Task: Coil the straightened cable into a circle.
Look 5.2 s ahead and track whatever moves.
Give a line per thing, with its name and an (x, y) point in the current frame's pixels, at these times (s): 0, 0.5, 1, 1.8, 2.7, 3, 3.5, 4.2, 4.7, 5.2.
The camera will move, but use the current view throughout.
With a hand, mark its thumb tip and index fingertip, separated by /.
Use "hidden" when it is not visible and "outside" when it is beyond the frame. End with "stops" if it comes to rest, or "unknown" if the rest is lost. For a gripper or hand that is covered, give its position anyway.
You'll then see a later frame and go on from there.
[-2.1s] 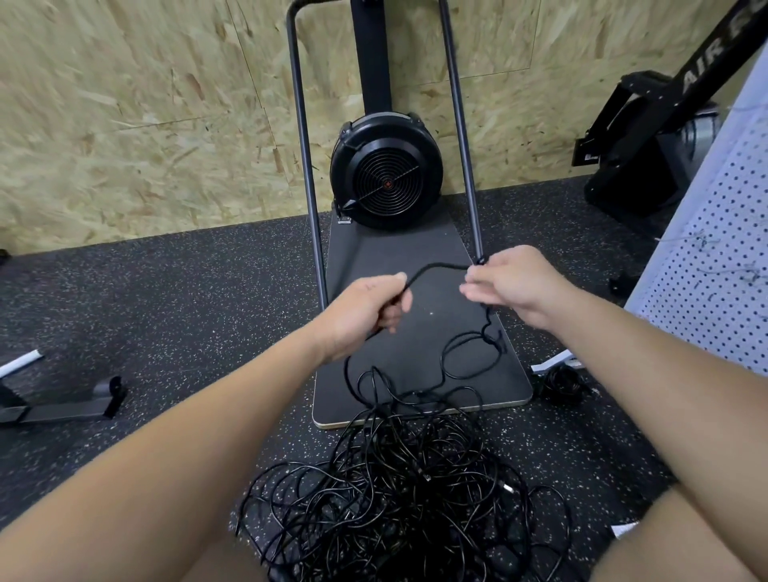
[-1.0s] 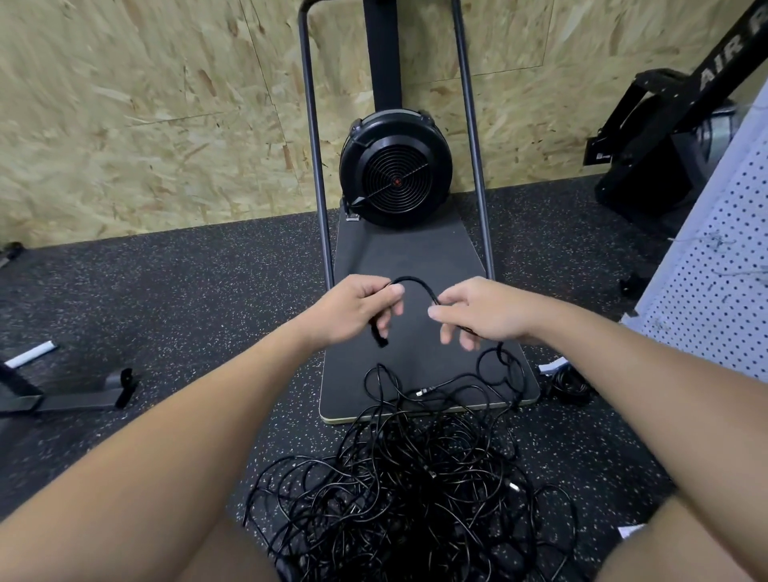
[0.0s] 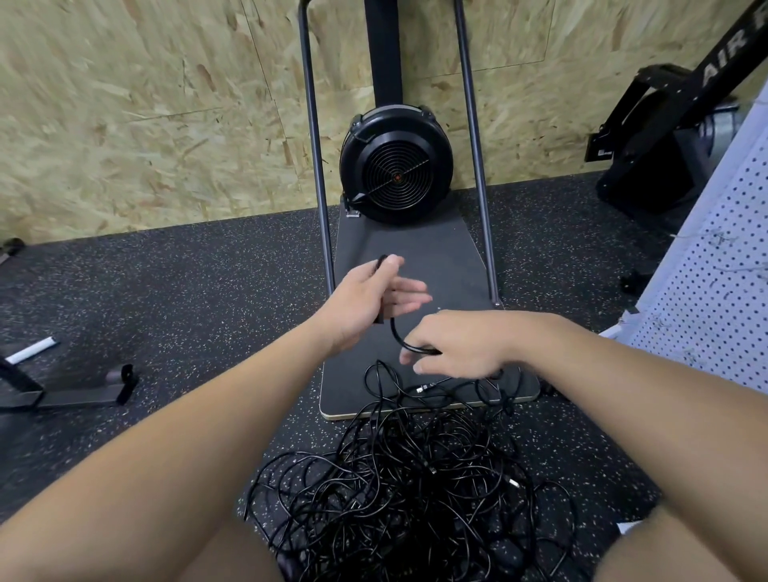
black power cable: (402, 341) (442, 285) (419, 311) (417, 326) (406, 317) (413, 307) (410, 282) (403, 261) (378, 280) (385, 313)
left hand: (399, 260)/(407, 271) (436, 287)/(436, 308) (382, 258)/(398, 260) (422, 281)/(408, 302) (400, 259)/(408, 278) (422, 263)/(436, 306) (410, 267)/(401, 279) (370, 256)/(371, 262) (368, 266)/(369, 279) (356, 301)/(350, 302)
right hand: (413, 367)/(412, 369) (446, 304)/(439, 283) (438, 328)/(450, 347) (450, 354)/(448, 330) (439, 322)/(420, 334) (429, 302)/(427, 286) (452, 351)/(457, 350) (456, 321)/(466, 330) (435, 310)/(443, 319) (443, 288)/(442, 297)

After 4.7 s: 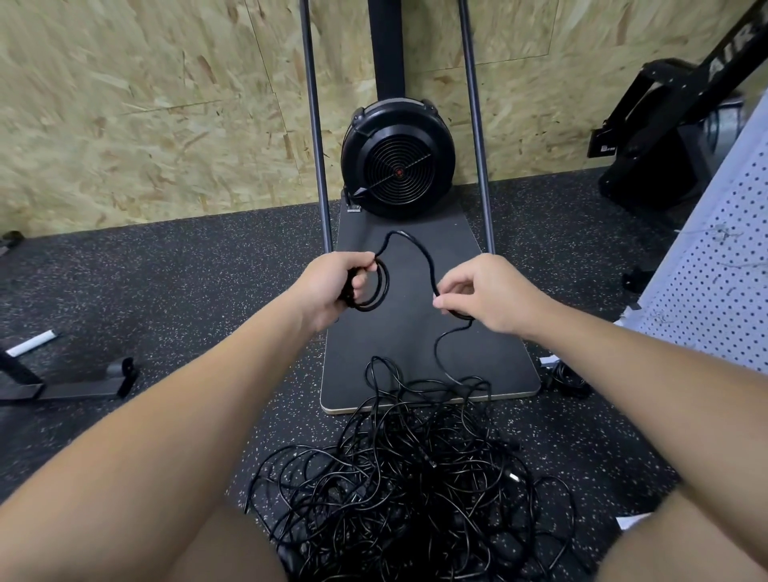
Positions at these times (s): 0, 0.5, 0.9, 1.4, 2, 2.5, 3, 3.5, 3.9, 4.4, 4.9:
black power cable: (382, 274) (388, 306) (404, 315) (409, 288) (384, 299) (415, 312) (417, 289) (384, 277) (423, 305) (436, 297) (396, 257)
left hand: (371, 260)/(372, 272) (358, 294)/(352, 295) (410, 295)/(415, 307) (415, 268)/(404, 276) (381, 281)/(382, 279) (432, 282)/(435, 303) (417, 268)/(411, 278) (377, 247)/(376, 258) (426, 265)/(431, 295) (438, 268)/(422, 289) (376, 228)/(370, 243)
right hand: (438, 304)/(446, 313) (447, 281)/(445, 290) (416, 319)/(420, 324) (434, 308)/(442, 295) (444, 329)/(436, 331) (424, 296)/(451, 271) (442, 333)/(452, 288) (452, 332)/(447, 334) (424, 278)/(436, 279) (454, 256)/(450, 266) (448, 360)/(446, 346)

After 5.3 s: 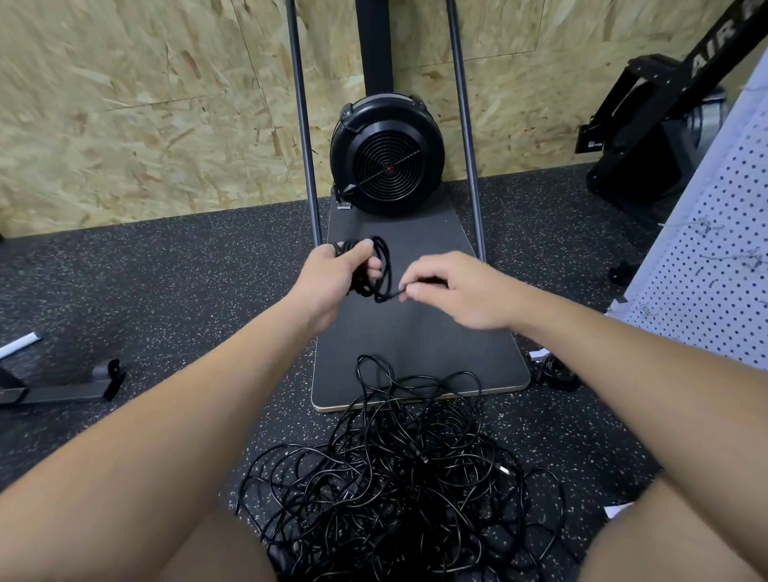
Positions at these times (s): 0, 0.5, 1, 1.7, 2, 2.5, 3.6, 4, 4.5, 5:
black power cable: (372, 270) (423, 305) (439, 302) (397, 315) (413, 330) (435, 323) (411, 309) (432, 299) (426, 296) (441, 296)
left hand: (371, 245)/(376, 262) (422, 289)/(394, 292) (430, 281)/(426, 280) (406, 298)/(387, 300) (427, 315)/(414, 292) (443, 304)/(435, 287) (401, 308)/(397, 291) (423, 307)/(412, 287) (422, 277)/(411, 273) (430, 278)/(433, 272)
right hand: (412, 291)/(404, 302) (416, 256)/(402, 254) (413, 248)/(462, 285) (443, 276)/(443, 292) (456, 288)/(460, 292) (448, 278)/(446, 284) (436, 275)/(454, 299) (441, 241)/(442, 275) (449, 250)/(449, 269) (443, 266)/(435, 277)

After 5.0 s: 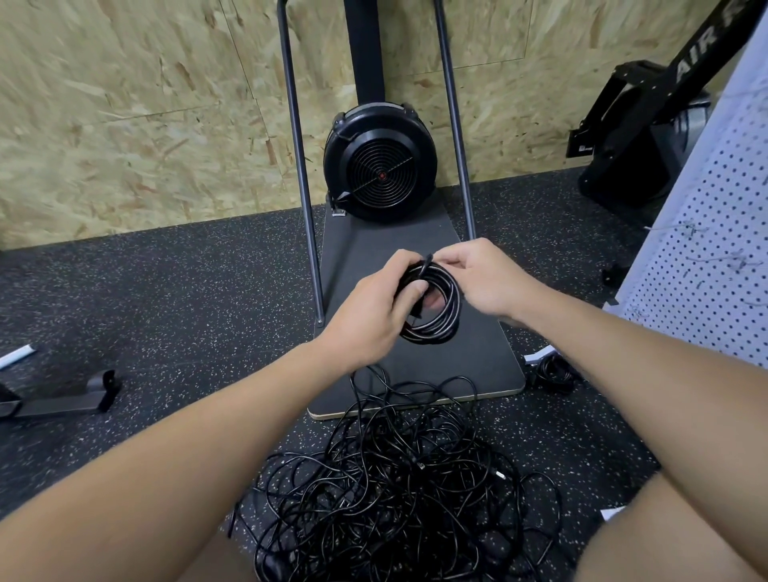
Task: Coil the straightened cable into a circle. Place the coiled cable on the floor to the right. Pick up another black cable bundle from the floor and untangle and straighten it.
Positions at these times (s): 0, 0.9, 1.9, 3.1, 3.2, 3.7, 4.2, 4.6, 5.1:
black power cable: (428, 302) (423, 308) (417, 277) (551, 363) (561, 376) (564, 390) (555, 393) stops
left hand: (417, 285)/(420, 279) (415, 291)/(426, 264) (400, 279)/(405, 272) (546, 381)/(539, 370) (555, 389)/(543, 379) (544, 394)/(540, 384) (490, 380)/(493, 376) (379, 415)/(387, 414) (371, 439)/(384, 419)
right hand: (431, 273)/(423, 284) (414, 277)/(411, 297) (435, 248)/(412, 255) (573, 355)/(572, 356) (580, 368)/(579, 371) (580, 390)/(583, 384) (532, 383)/(527, 377) (411, 439)/(409, 432) (400, 435)/(397, 438)

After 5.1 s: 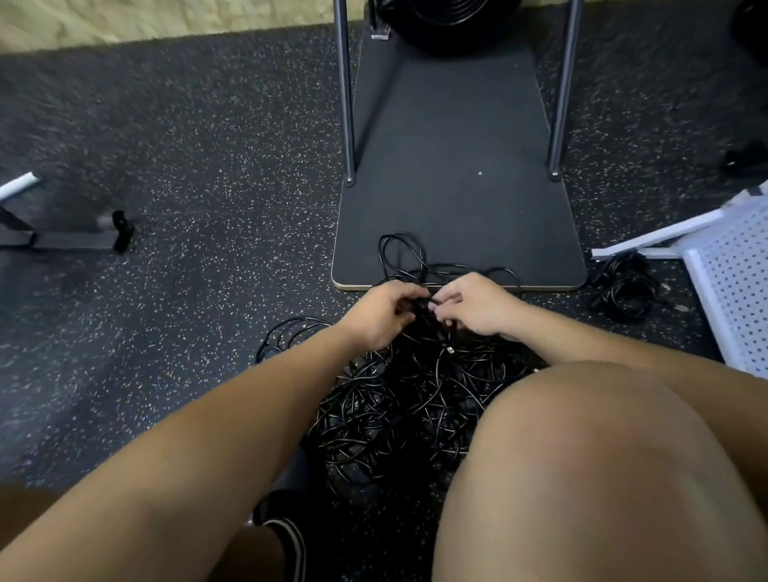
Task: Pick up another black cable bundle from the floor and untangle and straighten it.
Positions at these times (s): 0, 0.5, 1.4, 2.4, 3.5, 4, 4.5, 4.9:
black power cable: (425, 310) (483, 164) (473, 85) (490, 104) (475, 131) (493, 188) (491, 152) (474, 127)
left hand: (404, 319)/(422, 299) (475, 178)/(478, 159) (458, 59)/(480, 81) (497, 83)/(496, 112) (494, 73)/(497, 108) (445, 173)/(491, 151) (492, 123)/(484, 134) (479, 68)/(494, 74)
right hand: (440, 319)/(436, 322) (545, 71)/(526, 86) (472, 213)/(463, 196) (496, 227)/(492, 212) (502, 228)/(493, 214) (545, 86)/(526, 99) (548, 100)/(520, 95) (489, 185)/(478, 198)

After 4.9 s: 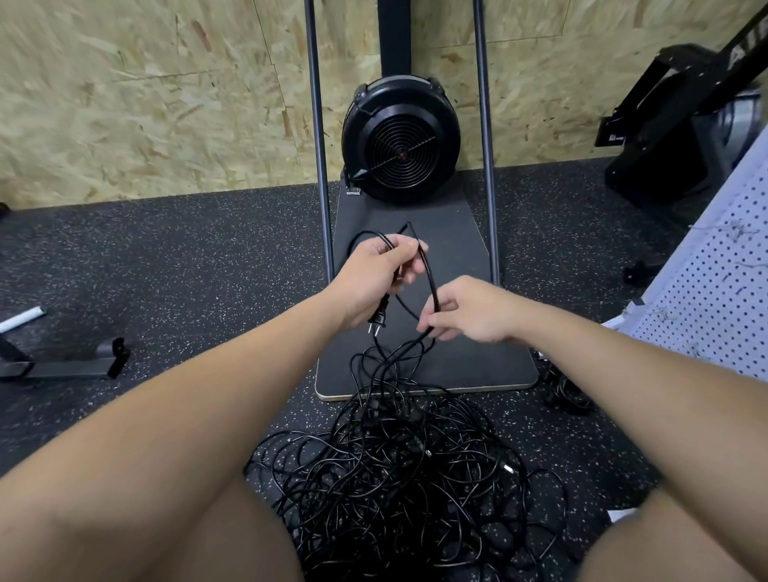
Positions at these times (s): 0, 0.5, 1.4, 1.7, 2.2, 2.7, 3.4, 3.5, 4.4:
black power cable: (414, 282) (418, 266) (415, 291) (417, 270) (426, 292) (431, 293) (427, 317) (429, 309) (412, 318)
left hand: (413, 250)/(423, 253) (409, 318)/(398, 336) (412, 290)/(385, 307) (397, 296)/(382, 306) (418, 308)/(409, 316) (358, 317)/(351, 334) (434, 294)/(434, 325) (442, 281)/(438, 315) (415, 286)/(421, 292)
right hand: (430, 318)/(424, 326) (476, 225)/(464, 229) (423, 310)/(417, 299) (450, 275)/(435, 281) (437, 281)/(437, 292) (475, 274)/(476, 283) (428, 310)/(437, 303) (437, 309)/(441, 292) (426, 332)/(421, 332)

